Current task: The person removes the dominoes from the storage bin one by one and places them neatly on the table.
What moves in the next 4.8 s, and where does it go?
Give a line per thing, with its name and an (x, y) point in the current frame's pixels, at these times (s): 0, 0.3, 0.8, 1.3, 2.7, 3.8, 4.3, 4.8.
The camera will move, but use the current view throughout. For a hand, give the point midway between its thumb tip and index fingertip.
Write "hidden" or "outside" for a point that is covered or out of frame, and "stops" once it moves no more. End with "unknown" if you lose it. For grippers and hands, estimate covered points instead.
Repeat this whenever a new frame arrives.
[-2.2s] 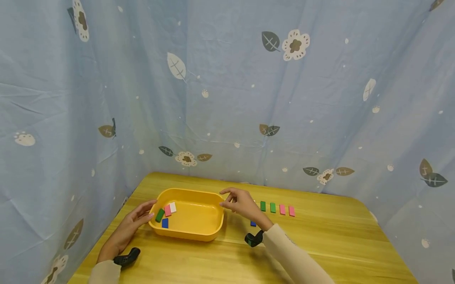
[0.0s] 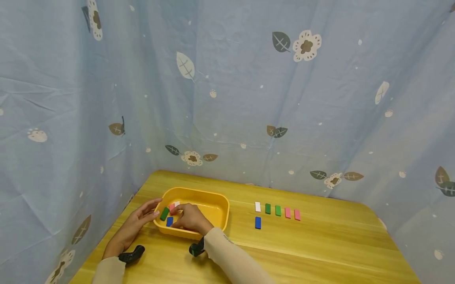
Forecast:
blue domino: (170, 222) (170, 221) (171, 220) (181, 206) (264, 214) (270, 224) stops
right hand: (168, 222) (168, 223) (169, 222) (179, 207) (262, 216) (268, 226) (260, 211) (233, 196)

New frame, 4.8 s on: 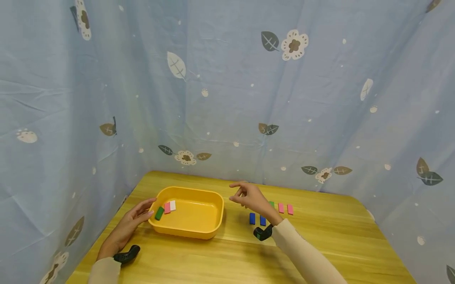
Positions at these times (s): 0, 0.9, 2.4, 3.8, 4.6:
white domino: (173, 205) (173, 205) (173, 205) (173, 203) (194, 194)
right hand: (227, 193) (193, 188) (178, 206) (172, 205) (192, 197)

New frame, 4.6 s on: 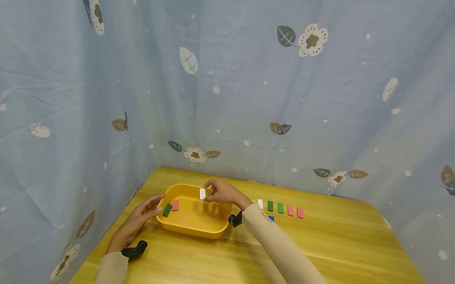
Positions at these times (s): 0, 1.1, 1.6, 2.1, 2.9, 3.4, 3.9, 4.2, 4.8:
white domino: (203, 193) (252, 200) (271, 212) (280, 222) stops
right hand: (200, 196) (250, 202) (269, 214) (278, 223) (279, 219) (254, 202) (222, 194) (204, 195) (185, 195)

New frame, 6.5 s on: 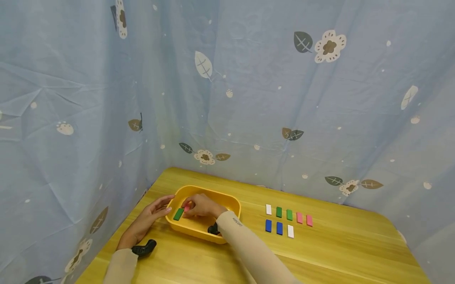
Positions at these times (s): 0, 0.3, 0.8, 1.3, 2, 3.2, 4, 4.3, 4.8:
pink domino: (187, 207) (187, 207) (189, 208) (207, 197) (256, 197) (300, 228) (301, 231) stops
right hand: (181, 212) (186, 208) (188, 210) (205, 199) (254, 199) (298, 230) (300, 233) stops

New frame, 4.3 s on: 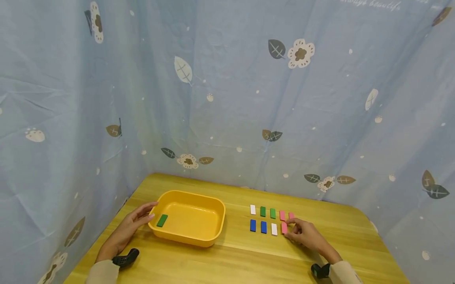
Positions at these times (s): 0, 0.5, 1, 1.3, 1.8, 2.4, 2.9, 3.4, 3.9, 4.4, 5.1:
green domino: (162, 220) (162, 220) (162, 220) (162, 220) (162, 220) (162, 220) (162, 220) (162, 220) (162, 220) (163, 218) (177, 209)
right hand: (283, 230) (283, 231) (268, 213) (248, 204) (214, 204) (183, 208) (169, 213) (163, 217) (160, 222) (161, 221) (175, 210)

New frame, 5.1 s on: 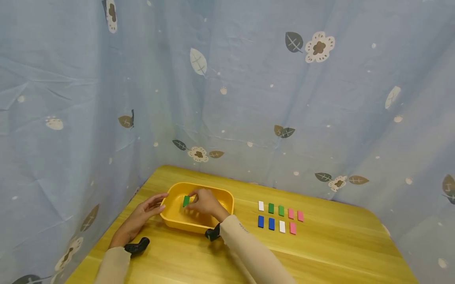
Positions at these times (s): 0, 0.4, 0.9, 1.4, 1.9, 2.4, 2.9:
green domino: (186, 201) (197, 196) (225, 194) (250, 199) (278, 211) (296, 221) (303, 227)
right hand: (184, 203) (195, 198) (222, 195) (247, 200) (276, 212) (296, 222) (302, 228)

